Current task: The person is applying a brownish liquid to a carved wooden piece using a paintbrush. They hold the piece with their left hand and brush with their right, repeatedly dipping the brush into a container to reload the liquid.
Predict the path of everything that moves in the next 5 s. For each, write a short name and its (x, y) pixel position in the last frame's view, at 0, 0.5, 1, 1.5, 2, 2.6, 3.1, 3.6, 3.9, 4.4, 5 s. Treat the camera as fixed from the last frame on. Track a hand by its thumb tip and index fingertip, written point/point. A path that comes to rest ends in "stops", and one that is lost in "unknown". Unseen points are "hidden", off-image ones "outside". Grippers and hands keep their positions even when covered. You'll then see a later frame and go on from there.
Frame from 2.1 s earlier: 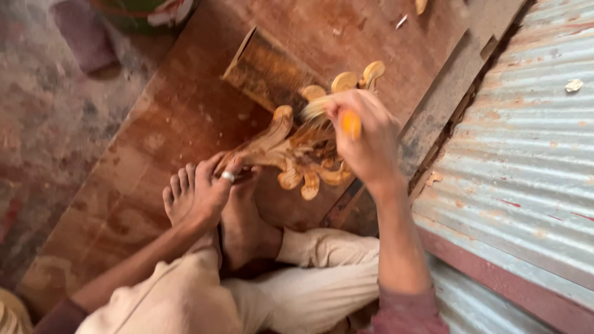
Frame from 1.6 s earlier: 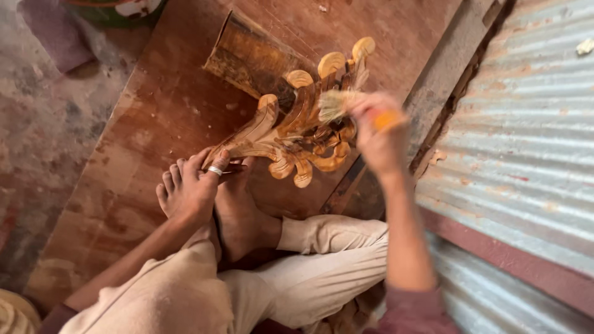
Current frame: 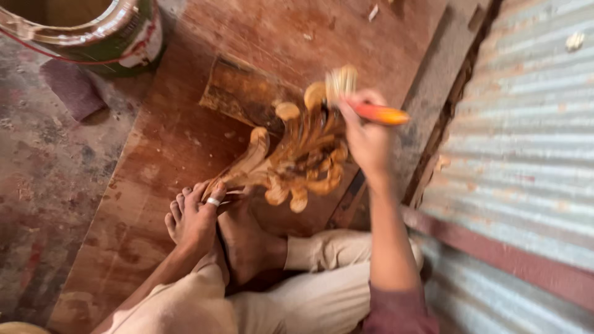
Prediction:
carved wooden leaf ornament: (295, 148) (293, 142) (308, 125) (313, 125) (302, 124) (301, 119) (304, 122) (303, 122) (302, 120) (313, 124) (313, 116)
paintbrush with red-orange handle: (362, 108) (329, 156) (289, 182) (295, 200) (287, 203) (337, 206) (352, 189) (360, 190) (335, 186) (291, 217) (283, 178)
left hand: (222, 191)/(208, 185) (224, 195)/(217, 180) (244, 199)/(231, 181) (238, 192)/(210, 179) (239, 183)/(252, 169) (238, 185)/(248, 170) (239, 186)/(251, 171) (241, 185)/(254, 186) (241, 187)/(251, 182) (233, 190)/(220, 183) (231, 196)/(206, 182)
right hand: (346, 107)/(355, 108) (319, 154)/(324, 152) (274, 182)/(281, 177) (276, 187)/(281, 186) (279, 198)/(283, 197) (325, 205)/(330, 204) (338, 181)/(341, 185) (350, 173)/(350, 178) (327, 181)/(329, 180) (260, 205)/(267, 205) (264, 176)/(264, 178)

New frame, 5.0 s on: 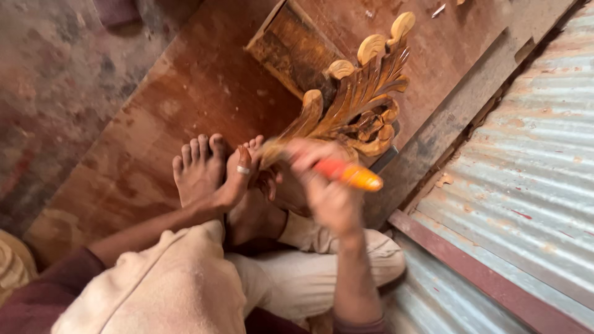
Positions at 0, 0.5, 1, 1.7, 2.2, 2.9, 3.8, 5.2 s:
carved wooden leaf ornament: (345, 108) (343, 106) (346, 113) (358, 93) (351, 110) (348, 105) (351, 120) (348, 113)
paintbrush with red-orange handle: (320, 165) (311, 211) (309, 227) (350, 121) (340, 151) (342, 146) (312, 180) (354, 176)
left hand: (240, 167)/(217, 146) (225, 162)/(210, 146) (225, 158)/(213, 146) (281, 178)/(286, 173) (283, 181)/(280, 178) (281, 180)/(284, 176) (280, 186)/(272, 177) (281, 188)/(278, 182)
right hand: (300, 158)/(301, 161) (286, 204)/(293, 206) (281, 220)/(287, 222) (346, 116)/(348, 116) (337, 144)/(340, 144) (336, 138)/(340, 140) (297, 168)/(294, 165) (339, 175)/(338, 175)

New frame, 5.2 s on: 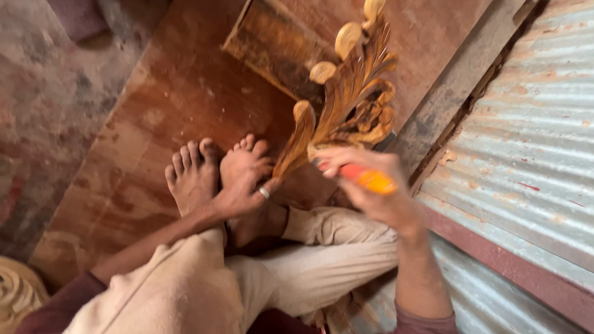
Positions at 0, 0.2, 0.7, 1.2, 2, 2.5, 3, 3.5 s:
carved wooden leaf ornament: (339, 100) (347, 79) (337, 93) (329, 102) (328, 101) (324, 106) stops
paintbrush with red-orange handle: (347, 170) (320, 115) (369, 94) (359, 163) (376, 13) (374, 183) (353, 199) (378, 186)
left hand: (277, 185)/(274, 179) (279, 183)/(277, 179) (276, 183)/(272, 182) (272, 183)/(270, 180) (270, 185)/(272, 182) (264, 186)/(266, 181) (261, 183)/(261, 180) (259, 178)/(262, 176)
right hand: (332, 169)/(331, 170) (323, 113)/(322, 107) (361, 88)/(356, 94) (344, 162)/(338, 164) (382, 11)/(377, 21) (364, 176)/(360, 185) (352, 181)/(346, 186) (375, 173)/(357, 182)

